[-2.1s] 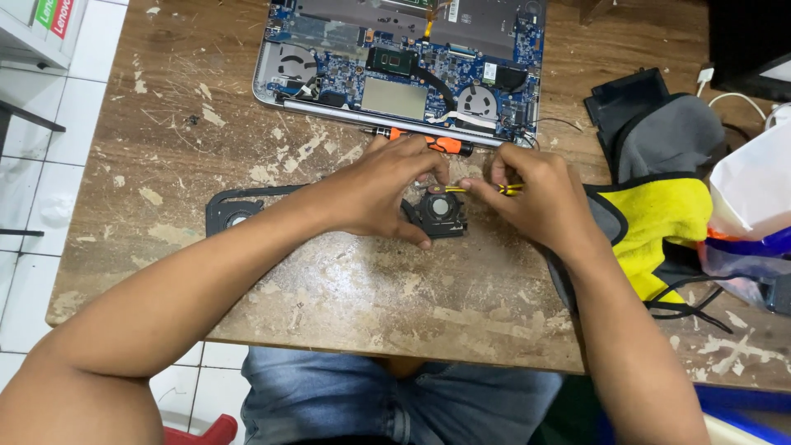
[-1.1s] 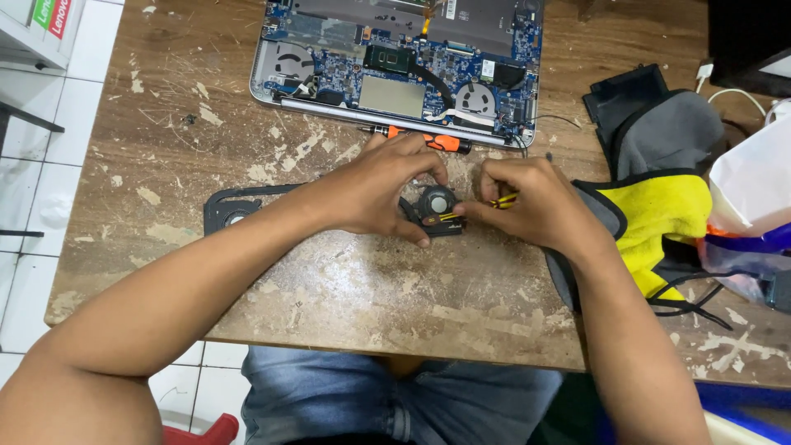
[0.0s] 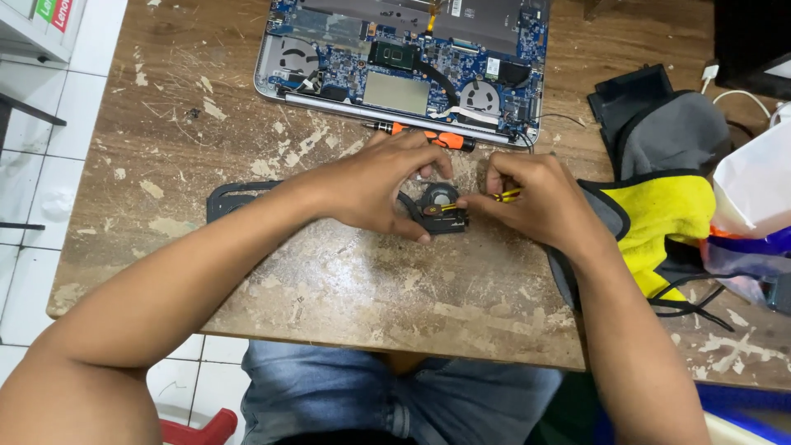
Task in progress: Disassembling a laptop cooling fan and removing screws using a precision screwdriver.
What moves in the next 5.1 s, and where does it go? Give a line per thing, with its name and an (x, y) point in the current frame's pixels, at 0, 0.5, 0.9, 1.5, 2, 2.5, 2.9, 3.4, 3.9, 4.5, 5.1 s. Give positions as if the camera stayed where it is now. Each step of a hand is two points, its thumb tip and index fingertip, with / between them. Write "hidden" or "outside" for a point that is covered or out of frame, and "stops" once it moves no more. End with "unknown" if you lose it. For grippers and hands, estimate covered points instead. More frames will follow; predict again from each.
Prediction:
left hand: (419, 245)/(439, 183) (390, 248)/(386, 226) (403, 244)/(399, 218) (409, 227)/(406, 218) (414, 276)/(405, 218) (421, 228)/(424, 196) (426, 233)/(444, 182) stops

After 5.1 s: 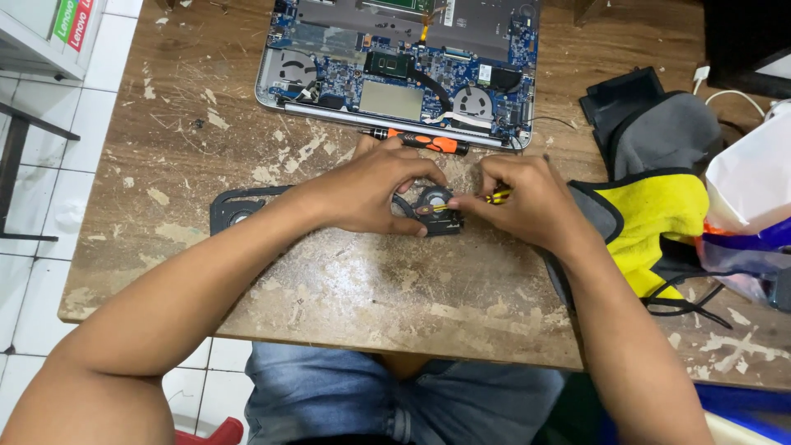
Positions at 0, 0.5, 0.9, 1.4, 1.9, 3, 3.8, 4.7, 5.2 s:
small yellow-handled brush: (473, 203) (478, 189) (476, 190) (491, 187) (498, 196) (475, 216) (472, 218) (484, 213) (474, 207)
left hand: (422, 235)/(439, 186) (423, 236)/(439, 187) (426, 237)/(440, 186) (422, 236)/(441, 187) (423, 236)/(438, 187) (404, 231)/(436, 184) stops
right hand: (454, 202)/(490, 197) (460, 186)/(498, 188) (457, 188)/(495, 191) (472, 191)/(512, 186) (481, 203)/(514, 194) (461, 218)/(495, 209) (456, 221)/(491, 213) (471, 222)/(503, 209) (458, 211)/(489, 203)

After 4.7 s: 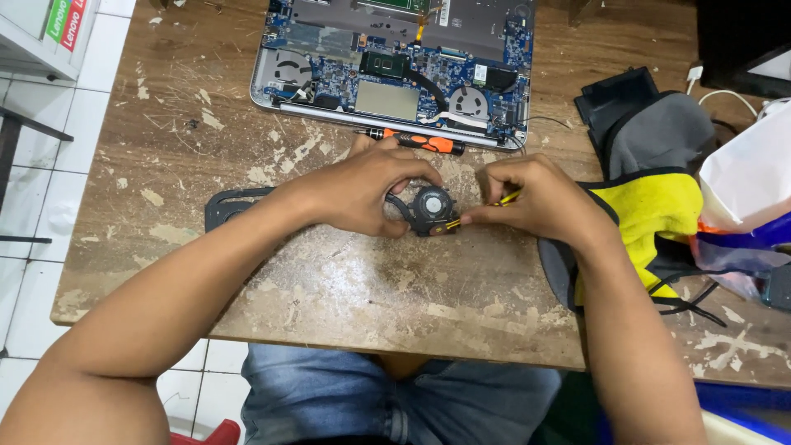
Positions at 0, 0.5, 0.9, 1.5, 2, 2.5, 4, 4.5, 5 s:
small yellow-handled brush: (480, 213) (470, 206) (472, 215) (483, 212) (486, 213) (469, 217) (463, 201) (481, 187) (492, 195)
left hand: (401, 233)/(436, 186) (401, 232)/(435, 185) (401, 233)/(435, 184) (400, 233)/(434, 185) (400, 232)/(434, 184) (410, 238)/(436, 185) stops
right hand: (467, 222)/(499, 208) (454, 210)/(484, 202) (458, 222)/(494, 211) (474, 221)/(508, 206) (477, 224)/(507, 210) (455, 224)/(489, 212) (447, 203)/(481, 199) (463, 190)/(504, 186) (478, 205)/(513, 197)

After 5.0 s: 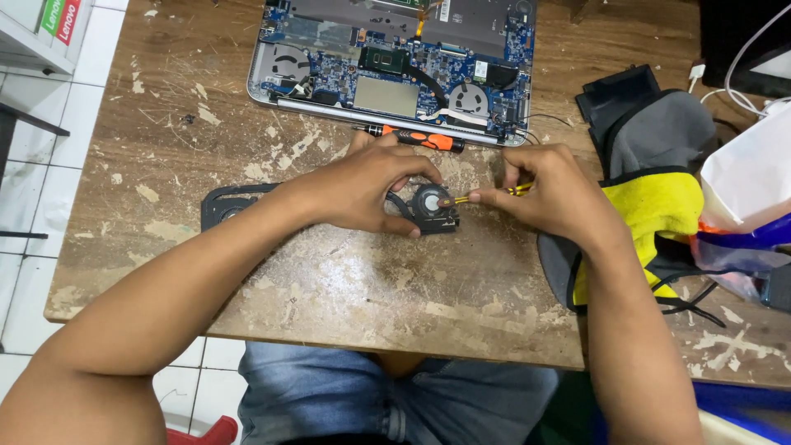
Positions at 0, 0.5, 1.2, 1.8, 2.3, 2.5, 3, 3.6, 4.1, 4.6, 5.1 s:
small yellow-handled brush: (492, 194) (474, 214) (495, 193) (494, 211) (495, 210) (480, 213) (464, 214) (474, 215) (492, 207) (475, 204) (460, 202)
right hand: (478, 204)/(513, 196) (461, 218)/(493, 210) (479, 202)/(512, 190) (482, 221)/(513, 207) (482, 221)/(514, 210) (467, 223)/(501, 210) (450, 216)/(487, 210) (463, 222)/(497, 209) (483, 220)/(513, 205) (461, 211)/(494, 198) (443, 205)/(477, 197)

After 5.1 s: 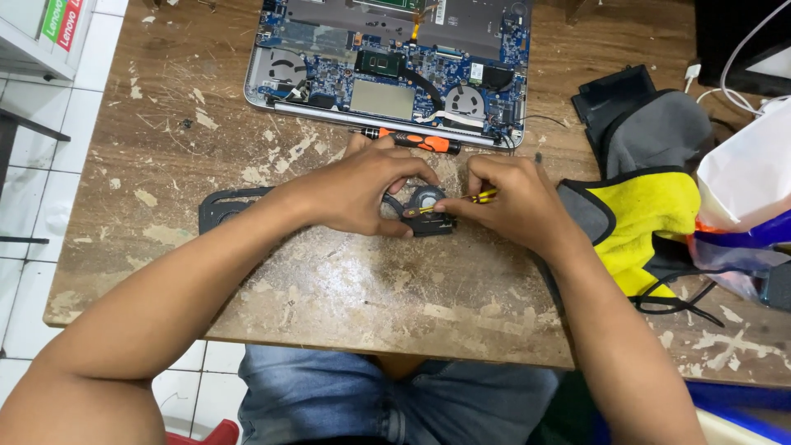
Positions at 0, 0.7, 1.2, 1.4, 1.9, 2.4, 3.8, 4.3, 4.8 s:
small yellow-handled brush: (457, 203) (475, 186) (488, 198) (480, 205) (460, 203) (481, 189) (478, 207) stops
left hand: (410, 240)/(431, 185) (422, 236)/(430, 187) (421, 234)/(431, 186) (420, 234)/(430, 186) (422, 236)/(432, 186) (418, 238)/(430, 189) (431, 190)/(432, 183) (417, 173)/(433, 169) (422, 173)/(432, 171)
right hand: (440, 207)/(474, 198) (453, 185)/(479, 182) (472, 209)/(500, 200) (464, 213)/(489, 204) (443, 207)/(467, 199) (461, 191)/(498, 192) (466, 211)/(494, 202) stops

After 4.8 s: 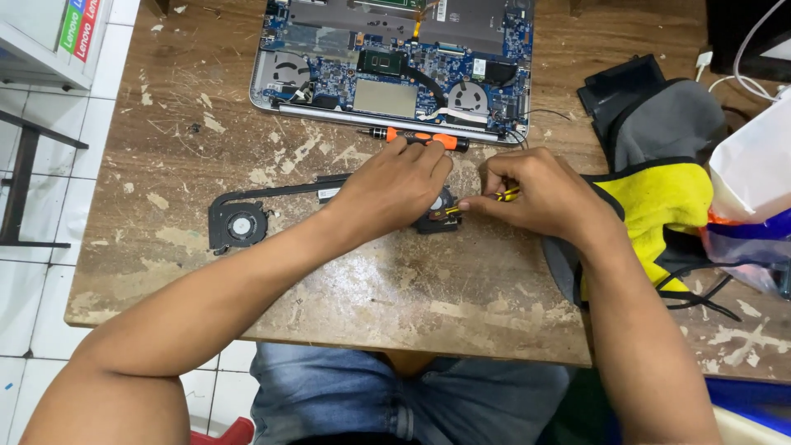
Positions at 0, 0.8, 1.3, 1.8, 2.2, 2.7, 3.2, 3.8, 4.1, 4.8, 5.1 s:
small yellow-handled brush: (480, 203) (478, 202) (478, 207) (520, 128) (500, 131) hidden hidden (492, 147) stops
orange and black precision screwdriver: (415, 138) (415, 138) (415, 138) (415, 138) (415, 138) (415, 138) (420, 127) (504, 130) (517, 142) (484, 146) (476, 152)
left hand: (426, 170)/(435, 168) (438, 179)/(433, 174) (437, 183)/(432, 175) (437, 186)/(434, 176) (433, 190)/(433, 181) (436, 199)/(432, 186) (436, 198)/(435, 187) (434, 193)/(434, 179) (433, 202)/(437, 176) (438, 207)/(438, 183) (434, 202)/(434, 184)
right hand: (468, 206)/(495, 199) (467, 204)/(494, 203) (465, 217)/(492, 204) (513, 138)/(517, 134) (491, 143)/(511, 129) (447, 151)/(435, 132) (448, 132)/(445, 125) (531, 140)/(533, 120) (530, 130)/(521, 115) (470, 162)/(511, 112) (467, 166)/(512, 111)

